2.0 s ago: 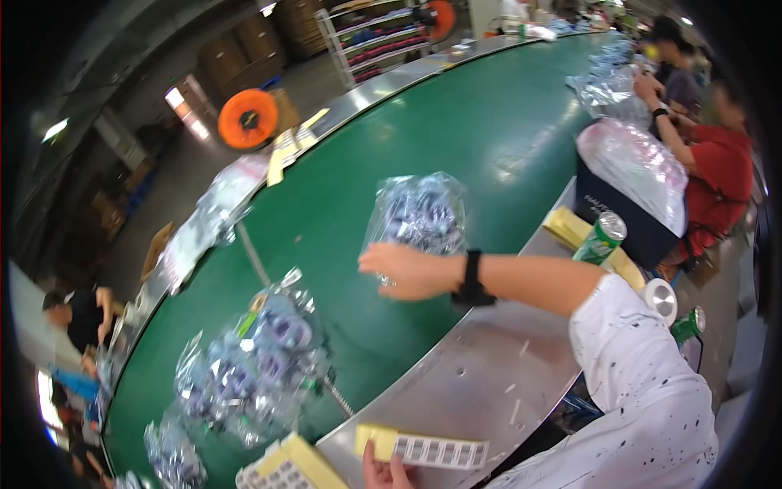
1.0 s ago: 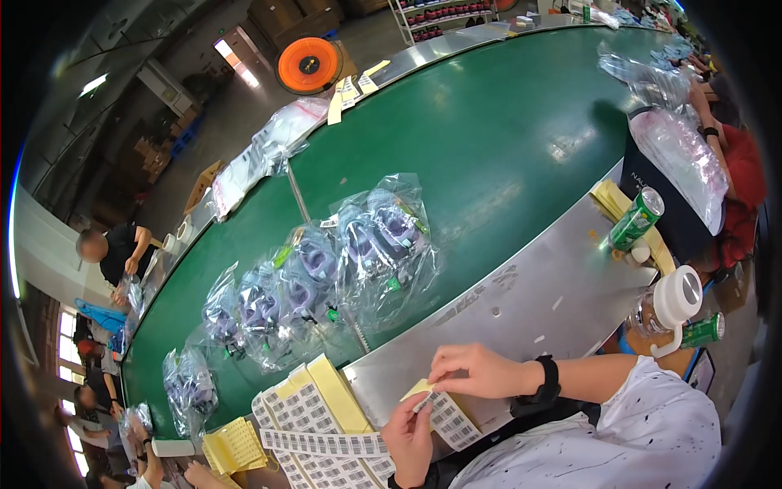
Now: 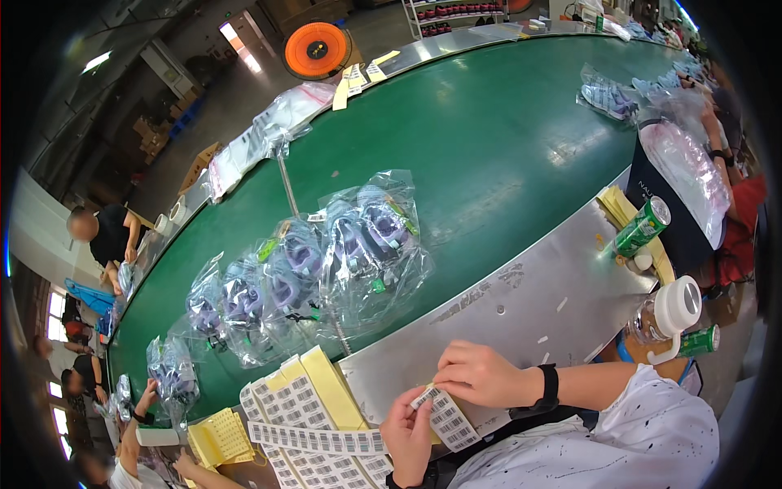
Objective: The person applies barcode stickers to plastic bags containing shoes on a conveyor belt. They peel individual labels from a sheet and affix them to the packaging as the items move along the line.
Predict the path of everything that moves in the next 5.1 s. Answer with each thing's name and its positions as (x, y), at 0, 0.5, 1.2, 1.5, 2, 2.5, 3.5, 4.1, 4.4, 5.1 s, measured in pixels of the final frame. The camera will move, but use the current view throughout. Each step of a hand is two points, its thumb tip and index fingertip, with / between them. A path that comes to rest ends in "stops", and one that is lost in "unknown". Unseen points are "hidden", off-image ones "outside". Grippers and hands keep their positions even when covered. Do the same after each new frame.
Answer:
clear bag of blue shoes: (373, 238) (373, 238) (373, 238) (373, 238) (373, 238) (373, 238) (324, 269) (295, 240) (269, 261) (269, 261)
clear bag of blue shoes: (607, 95) (607, 95) (607, 95) (607, 95) (607, 95) (607, 95) (607, 95) (607, 95) (607, 95) (579, 101)
white barcode sticker: (423, 397) (428, 399) (437, 396) (436, 396) (425, 238) (364, 192) (369, 201) (304, 194) stops
left hand: (430, 402)/(423, 389) (435, 402)/(430, 391) (442, 402)/(437, 390) (440, 401)/(435, 388) (426, 401)/(409, 385) (431, 407)/(417, 389) (435, 406)/(422, 389) (427, 410)/(414, 394) (419, 415)/(407, 400) (418, 427)/(407, 415)
right hand: (445, 387)/(444, 382) (448, 390)/(448, 384) (457, 388)/(456, 382) (459, 389)/(457, 384) (438, 234)/(437, 236) (367, 188)/(368, 190) (386, 185)/(387, 167) (335, 274)/(327, 267) (473, 150)/(469, 147) (577, 137)/(579, 135)

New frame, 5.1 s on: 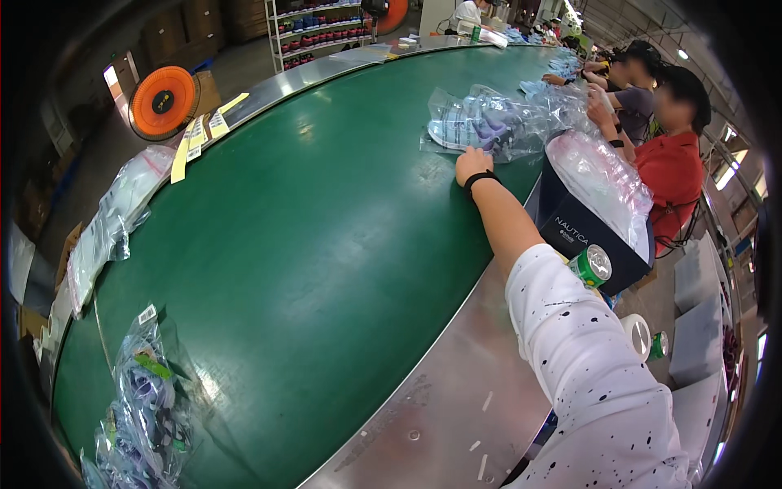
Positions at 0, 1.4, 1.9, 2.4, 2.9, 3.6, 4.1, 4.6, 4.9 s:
clear bag of blue shoes: (470, 126) (200, 473) (200, 473) (200, 473) (234, 347) (229, 350) (229, 353) (226, 358) (198, 377)
white barcode sticker: hidden (362, 485) (366, 488) outside (253, 198) (235, 216) (230, 246) (226, 256) (195, 279)
right hand: (463, 165)/(465, 161) outside outside outside (241, 252)/(250, 208) (223, 224)/(231, 218) (222, 248)/(224, 248) (223, 259)/(221, 251) (331, 175)/(330, 177)

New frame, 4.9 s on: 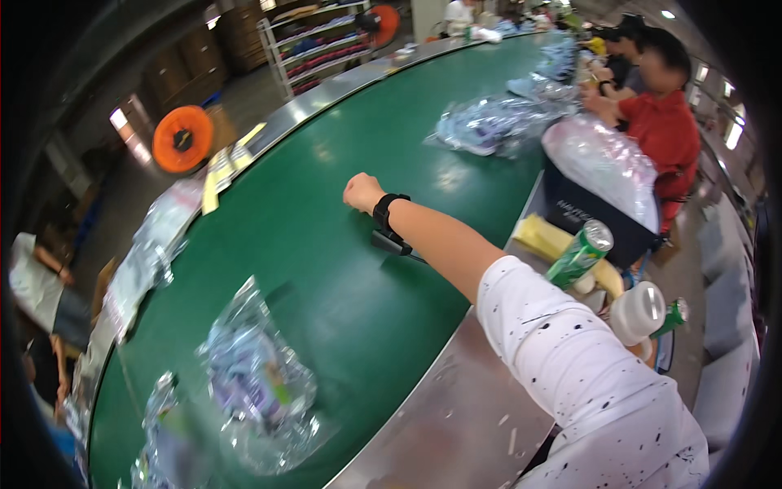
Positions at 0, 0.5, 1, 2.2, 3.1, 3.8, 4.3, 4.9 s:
clear bag of blue shoes: (474, 128) (473, 132) (333, 279) (273, 361) (273, 361) (271, 362) (237, 386) (237, 386)
white barcode sticker: hidden hidden hidden (292, 452) (285, 239) (270, 292) (227, 315) (227, 315)
right hand: (351, 194)/(350, 196) (481, 155)/(481, 153) (331, 300)/(317, 295) (349, 370)/(339, 365) (307, 260)/(306, 239) (284, 272)/(289, 270) (296, 353)/(297, 340) (377, 201)/(379, 197)

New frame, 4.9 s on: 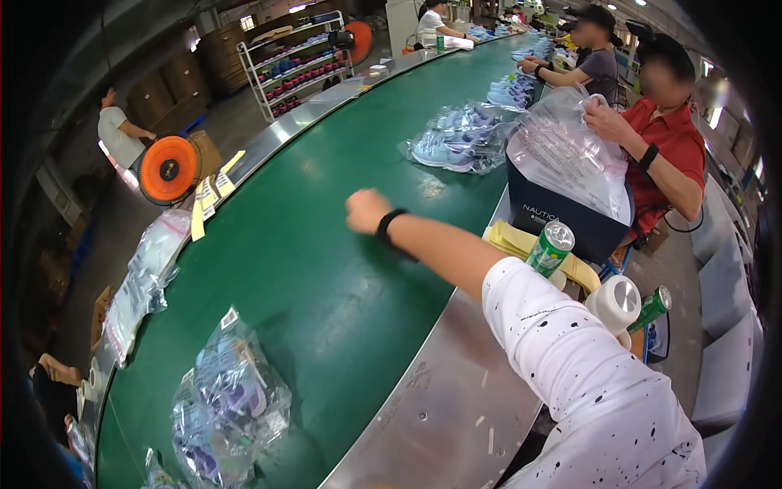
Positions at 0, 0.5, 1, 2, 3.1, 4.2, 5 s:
yellow barcode label strip: hidden hidden outside outside (434, 487) outside outside
clear bag of blue shoes: (446, 147) (439, 147) (298, 350) (272, 400) stops
white barcode sticker: hidden hidden hidden outside (299, 237) (266, 318) (266, 318)
left hand: outside outside outside outside outside outside outside/(418, 488)
right hand: (358, 214)/(360, 210) (445, 170)/(445, 167) (346, 413)/(339, 404) outside (319, 234)/(322, 227) (310, 272)/(307, 256) (442, 482)/(439, 477)

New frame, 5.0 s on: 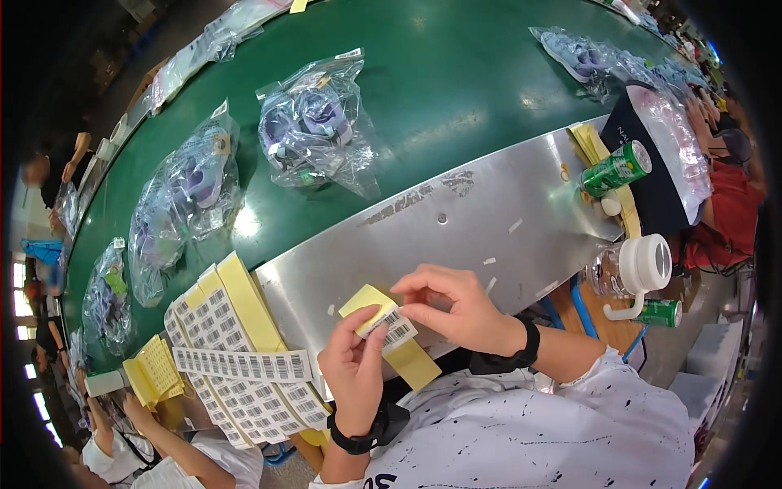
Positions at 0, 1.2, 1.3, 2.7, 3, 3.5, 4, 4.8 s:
yellow barcode label strip: (391, 336) (342, 318) (345, 319) (394, 341) (394, 344) (396, 341) (398, 339) (375, 315)
clear bag of blue shoes: (572, 55) (572, 55) (560, 40) (378, 113) (369, 117) (359, 121) (247, 130) (247, 130)
white barcode sticker: (382, 323) hidden hidden (446, 55) (431, 46) (399, 80) (274, 107) (274, 107)
white barcode sticker: (396, 334) hidden hidden (379, 326) (374, 328) (375, 327) (380, 325) (383, 300)
left hand: (382, 327)/(373, 308) (338, 334)/(318, 313) (344, 337)/(323, 318) (366, 332)/(350, 310) (363, 331)/(346, 311) (364, 333)/(347, 312) (368, 331)/(352, 311) (382, 309)/(373, 290)
right hand: (405, 311)/(405, 303) (531, 59)/(533, 37) (550, 65)/(547, 46) (434, 80)/(448, 59) (436, 45)/(441, 43) (412, 64)/(416, 65) (417, 108)/(423, 115) (399, 298)/(403, 305)

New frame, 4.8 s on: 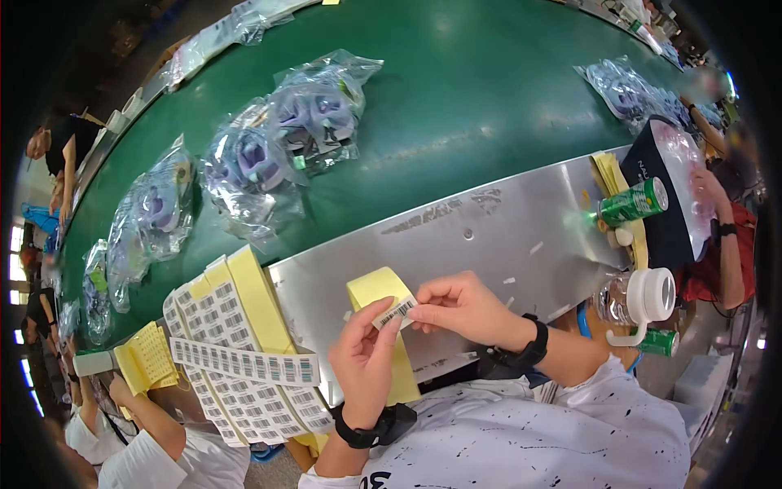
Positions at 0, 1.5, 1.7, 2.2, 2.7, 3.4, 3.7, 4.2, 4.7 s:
yellow barcode label strip: (386, 328) (395, 355) (385, 363) (351, 320) (354, 325) (358, 332) stops
clear bag of blue shoes: (615, 89) (615, 89) (615, 89) (608, 80) (581, 83) (376, 108) (377, 112) (363, 114) (355, 116)
white barcode sticker: (396, 313) (396, 334) (399, 317) (565, 49) (536, 43) (423, 24) (454, 38) (416, 53) (438, 38)
left hand: (394, 322)/(386, 302) (404, 339)/(393, 307) (385, 338)/(368, 306) (353, 350)/(336, 323) (358, 359)/(343, 334) (365, 355)/(354, 332) stops
right hand: (413, 313)/(415, 320) (427, 327)/(433, 324) (439, 293)/(443, 290) (559, 83)/(568, 58) (546, 80)/(542, 48) (417, 63)/(431, 37) (440, 71)/(458, 46) (423, 47)/(428, 43) (428, 72)/(437, 52)

